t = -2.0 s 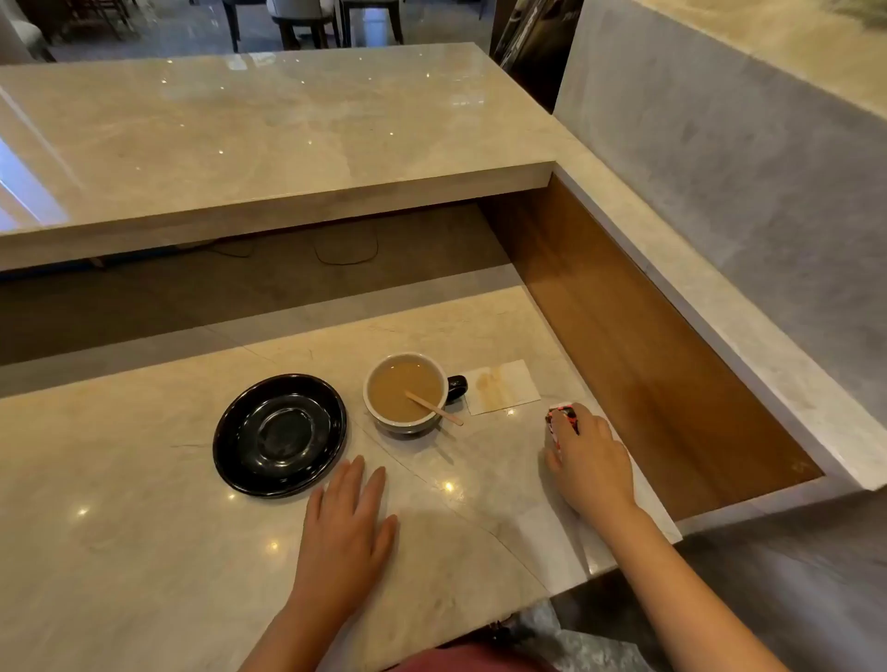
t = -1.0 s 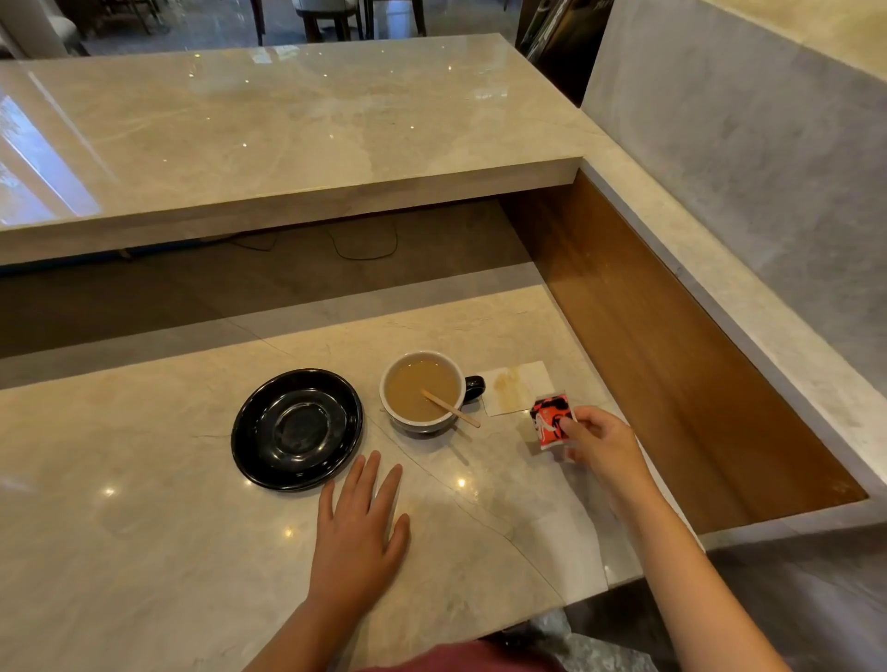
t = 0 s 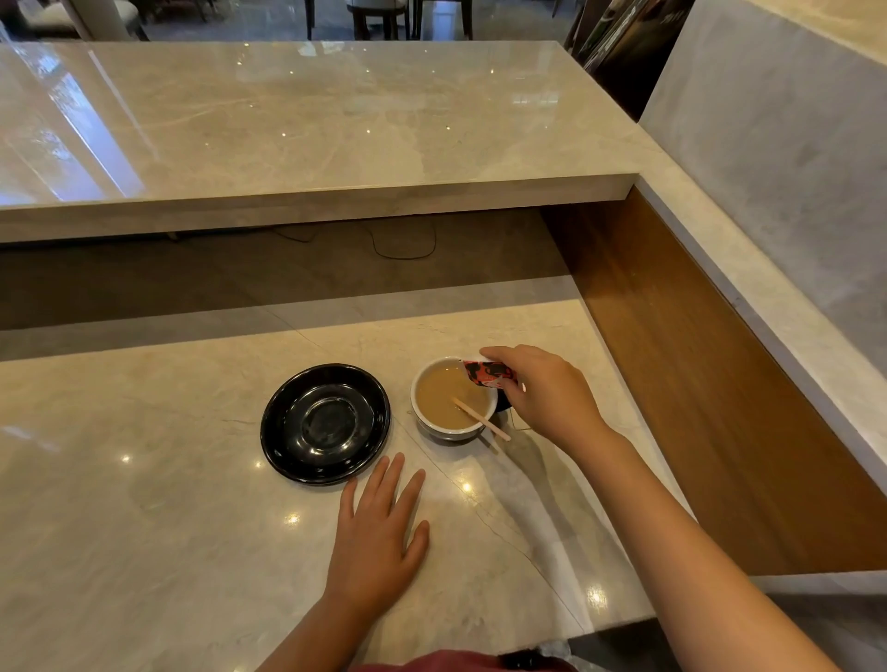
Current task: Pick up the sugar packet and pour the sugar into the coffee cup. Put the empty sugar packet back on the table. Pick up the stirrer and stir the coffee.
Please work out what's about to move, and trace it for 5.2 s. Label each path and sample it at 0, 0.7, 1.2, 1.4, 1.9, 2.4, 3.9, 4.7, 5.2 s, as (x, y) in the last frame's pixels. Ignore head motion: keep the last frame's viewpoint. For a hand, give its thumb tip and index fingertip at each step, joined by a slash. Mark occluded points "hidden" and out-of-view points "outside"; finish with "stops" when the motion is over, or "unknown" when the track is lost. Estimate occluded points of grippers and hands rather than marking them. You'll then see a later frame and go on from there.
red and black sugar packet: (489, 373) (484, 359) (486, 363) (482, 368) (517, 369) (604, 430) (613, 458) stops
wooden stirrer: (481, 418) (481, 418) (481, 418) (481, 418) (481, 418) (481, 418) (481, 418) (478, 368) (478, 404)
right hand: (504, 374)/(484, 344) (493, 365)/(494, 339) (497, 362)/(487, 336) (495, 368)/(481, 341) (538, 375)/(535, 373) (617, 446)/(613, 441) (513, 454)/(519, 411) (504, 362)/(493, 359) (504, 394)/(487, 396)

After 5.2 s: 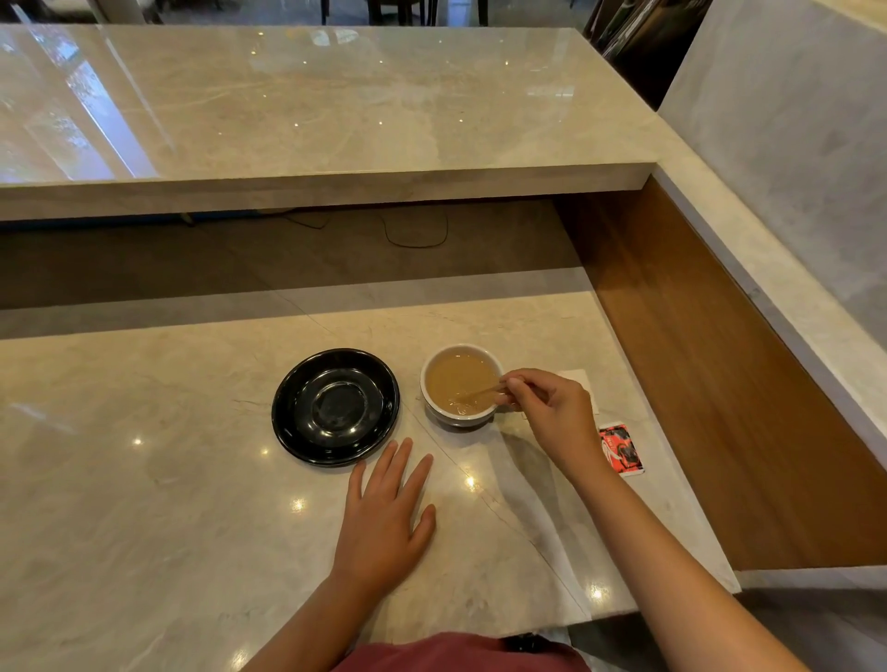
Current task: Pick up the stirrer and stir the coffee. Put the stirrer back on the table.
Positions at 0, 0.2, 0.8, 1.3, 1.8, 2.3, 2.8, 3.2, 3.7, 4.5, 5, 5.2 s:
wooden stirrer: (488, 391) (478, 372) (493, 396) (485, 367) (494, 399) (490, 366) (491, 401) (476, 370) (493, 406) (564, 401) (569, 397) (564, 408)
right hand: (514, 382)/(497, 383) (502, 368)/(489, 362) (514, 383)/(501, 387) (502, 368)/(490, 362) (514, 387)/(501, 390) (511, 364)/(500, 361) (514, 390)/(500, 394) (500, 366)/(487, 363) (520, 397)/(501, 399) (635, 395)/(617, 392) (596, 429)/(588, 411) (588, 463)/(580, 434)

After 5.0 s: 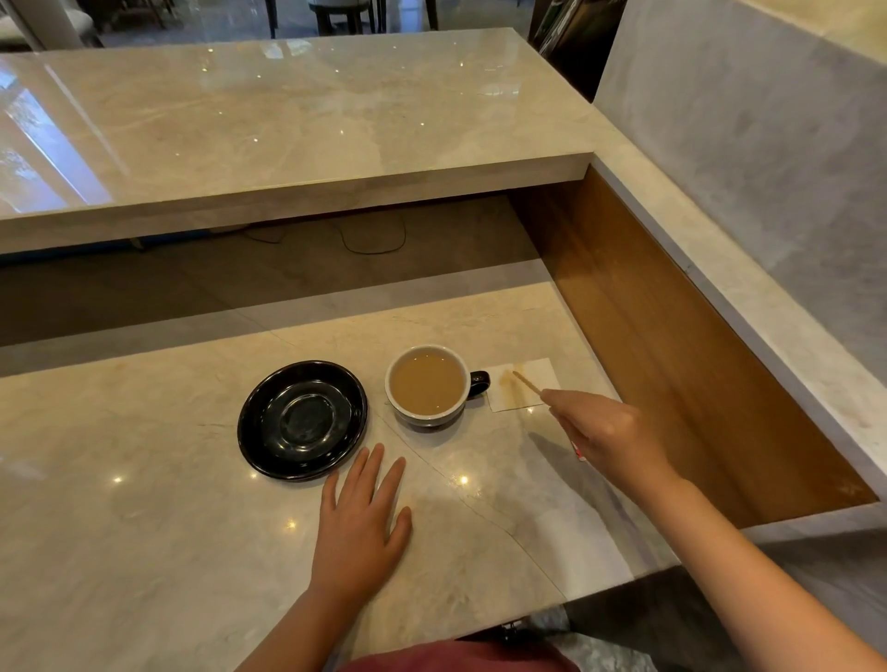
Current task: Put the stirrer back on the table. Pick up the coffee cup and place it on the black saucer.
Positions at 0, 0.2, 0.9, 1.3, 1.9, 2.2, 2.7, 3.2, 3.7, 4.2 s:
black and white coffee cup: (427, 385) (427, 385) (427, 385) (427, 385) (422, 387) (414, 389) (344, 376) (280, 402) stops
right hand: (557, 414)/(548, 398) (554, 448)/(544, 421) (544, 476)/(536, 450) (443, 437)/(443, 361) (421, 432)/(398, 350) (407, 431)/(394, 352) (336, 423)/(315, 340) (282, 446)/(255, 367) (287, 449)/(261, 370) (288, 453)/(268, 366)

